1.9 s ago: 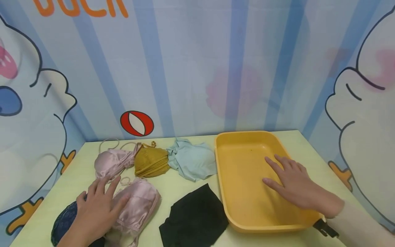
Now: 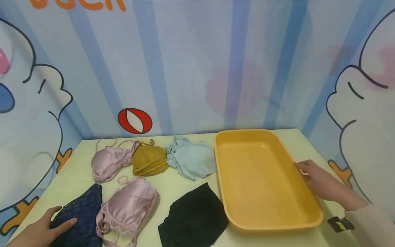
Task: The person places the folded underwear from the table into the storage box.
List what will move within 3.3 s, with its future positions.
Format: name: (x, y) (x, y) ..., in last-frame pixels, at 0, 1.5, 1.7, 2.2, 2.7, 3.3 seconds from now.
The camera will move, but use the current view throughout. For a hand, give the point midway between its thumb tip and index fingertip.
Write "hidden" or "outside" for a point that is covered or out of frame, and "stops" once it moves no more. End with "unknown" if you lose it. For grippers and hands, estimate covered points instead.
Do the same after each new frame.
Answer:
navy lace bra: (79, 218) (73, 217) (69, 215) (63, 206) (60, 181) hidden
left hand: (76, 213) (80, 200) (79, 196) (65, 185) (58, 170) (95, 155)

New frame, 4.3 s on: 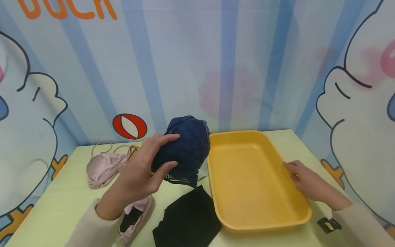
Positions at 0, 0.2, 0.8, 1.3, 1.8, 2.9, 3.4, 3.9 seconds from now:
navy lace bra: (183, 149) (197, 148) (245, 174) (243, 192) (255, 201) stops
left hand: (179, 148) (192, 149) (238, 167) (239, 177) (239, 190) (210, 179) (193, 181) (168, 183)

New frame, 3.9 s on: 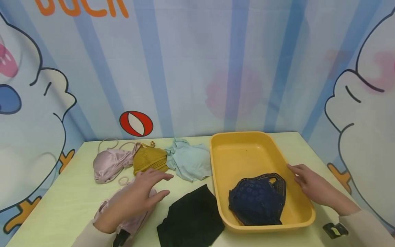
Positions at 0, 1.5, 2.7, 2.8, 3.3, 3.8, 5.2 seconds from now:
pink satin bra with lace trim: (128, 210) (131, 207) (133, 208) (134, 207) (136, 206) (135, 203) (154, 168)
left hand: (173, 180) (128, 189) (134, 191) (134, 191) (136, 190) (133, 188) (146, 158)

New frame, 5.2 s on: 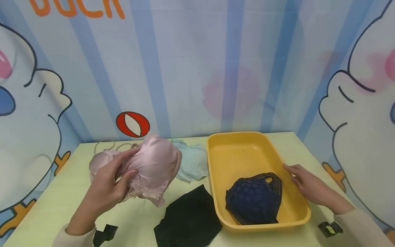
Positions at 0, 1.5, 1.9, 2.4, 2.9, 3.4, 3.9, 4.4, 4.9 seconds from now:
navy lace bra: (254, 200) (254, 200) (254, 200) (259, 172) (256, 163) (255, 162) (255, 162) (253, 172) (249, 181)
pink satin bra with lace trim: (151, 168) (269, 183) (262, 195) (261, 193) (254, 181) (255, 185) (263, 189) (269, 201) (268, 201)
left hand: (143, 159) (255, 168) (248, 178) (248, 177) (242, 160) (239, 170) (249, 172) (251, 180) (251, 179)
right hand: (279, 167) (277, 169) (279, 167) (279, 167) (279, 168) (280, 168) (279, 168) (271, 175) (263, 182)

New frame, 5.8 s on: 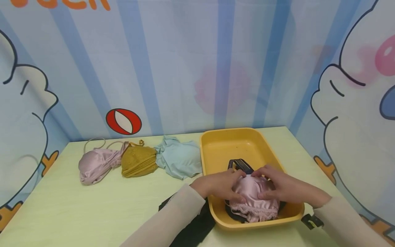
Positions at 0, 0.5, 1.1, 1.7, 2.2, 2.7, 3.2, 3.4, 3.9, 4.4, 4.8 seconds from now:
black folded underwear: (193, 226) (193, 226) (193, 226) (181, 219) (182, 219) (172, 205) (170, 182) (175, 177) (216, 172) (262, 176) (258, 195)
left hand: (242, 184) (229, 169) (179, 187) (177, 203) (179, 201) (169, 186) (160, 170) (164, 166) (200, 159) (248, 160) (242, 179)
right hand: (249, 181) (255, 175) (272, 162) (273, 166) stops

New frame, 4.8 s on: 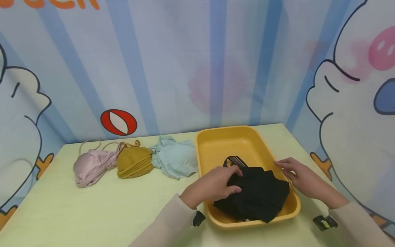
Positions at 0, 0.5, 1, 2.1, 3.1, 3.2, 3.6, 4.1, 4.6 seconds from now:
left hand: (238, 178) (224, 168) (192, 162) (135, 165) (85, 162) (84, 162) (87, 163) (87, 165) (87, 161)

